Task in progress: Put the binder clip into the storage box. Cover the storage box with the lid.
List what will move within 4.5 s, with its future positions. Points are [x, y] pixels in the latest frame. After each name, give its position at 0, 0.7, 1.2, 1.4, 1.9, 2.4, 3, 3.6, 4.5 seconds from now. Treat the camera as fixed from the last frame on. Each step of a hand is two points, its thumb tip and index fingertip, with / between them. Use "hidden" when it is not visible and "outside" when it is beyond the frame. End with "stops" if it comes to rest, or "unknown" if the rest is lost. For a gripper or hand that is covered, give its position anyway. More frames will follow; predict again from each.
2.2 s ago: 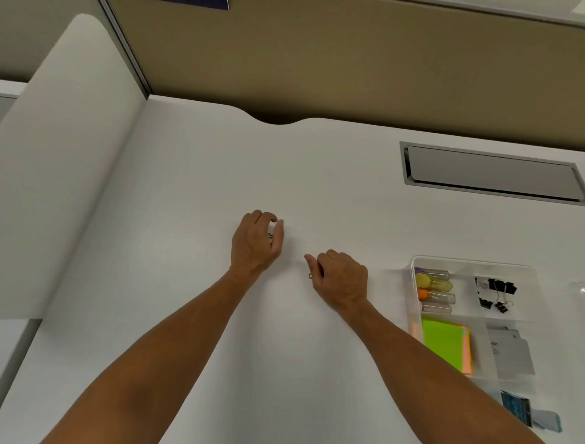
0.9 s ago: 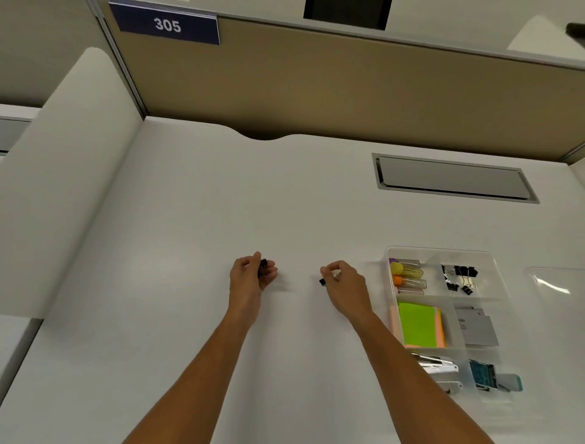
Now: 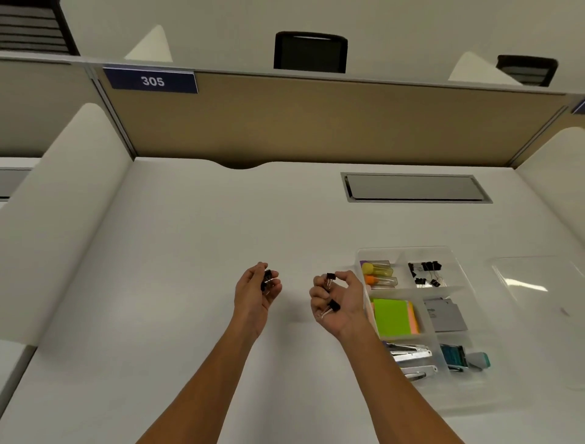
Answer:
black binder clips: [267, 279] [356, 270] [415, 272] [425, 272] hidden hidden hidden hidden hidden
black binder clips: [332, 295] [427, 284] [461, 289] [462, 283] hidden hidden hidden hidden hidden
clear plastic lid: [545, 316] [545, 316] [545, 316] [545, 316] [545, 316] [545, 316] [545, 316] [545, 316] [506, 306]
left hand: [263, 267]/[269, 267] [351, 256]/[357, 261] [413, 250]/[421, 260] [424, 240]/[427, 252] [429, 234]/[422, 248] [451, 259]/[453, 264] [466, 328]/[467, 329] [566, 367]/[562, 366] outside/[558, 339]
right hand: [329, 275]/[324, 280] [429, 277]/[431, 270] [475, 278]/[463, 273] [476, 266]/[463, 270] [470, 252]/[447, 261] [496, 263]/[481, 260] [575, 381]/[559, 372] outside outside

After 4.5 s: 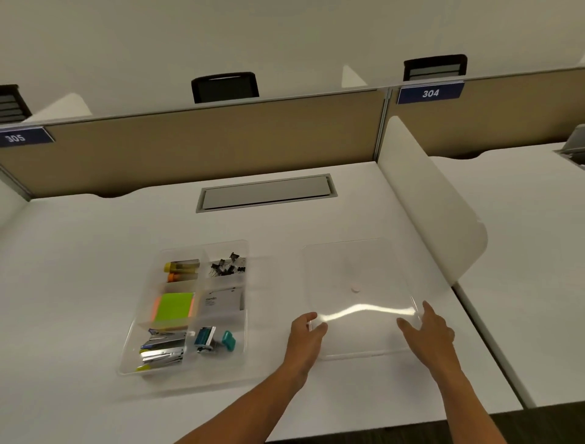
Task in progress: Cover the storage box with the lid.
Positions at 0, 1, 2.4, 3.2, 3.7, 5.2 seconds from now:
clear plastic lid: [357, 294] [312, 187] [197, 299] [199, 302] [198, 301] [209, 300]
left hand: [323, 324]/[316, 312] [321, 243]/[308, 210] [129, 314]/[136, 301] [134, 317]/[143, 310] [128, 359]/[131, 355] [183, 277]/[174, 255]
right hand: [398, 320]/[424, 305] [291, 294]/[314, 248] [225, 330]/[250, 303] [230, 334]/[247, 320] [237, 351]/[244, 352] [204, 280]/[243, 254]

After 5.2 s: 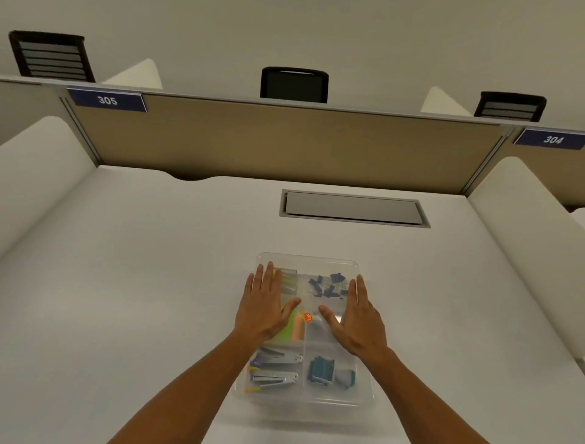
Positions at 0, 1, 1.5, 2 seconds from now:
left hand: [297, 297]/[277, 266] [300, 286]/[278, 256] stops
right hand: [322, 306]/[352, 280] [320, 284]/[347, 260] [319, 286]/[345, 260] [320, 289]/[336, 271]

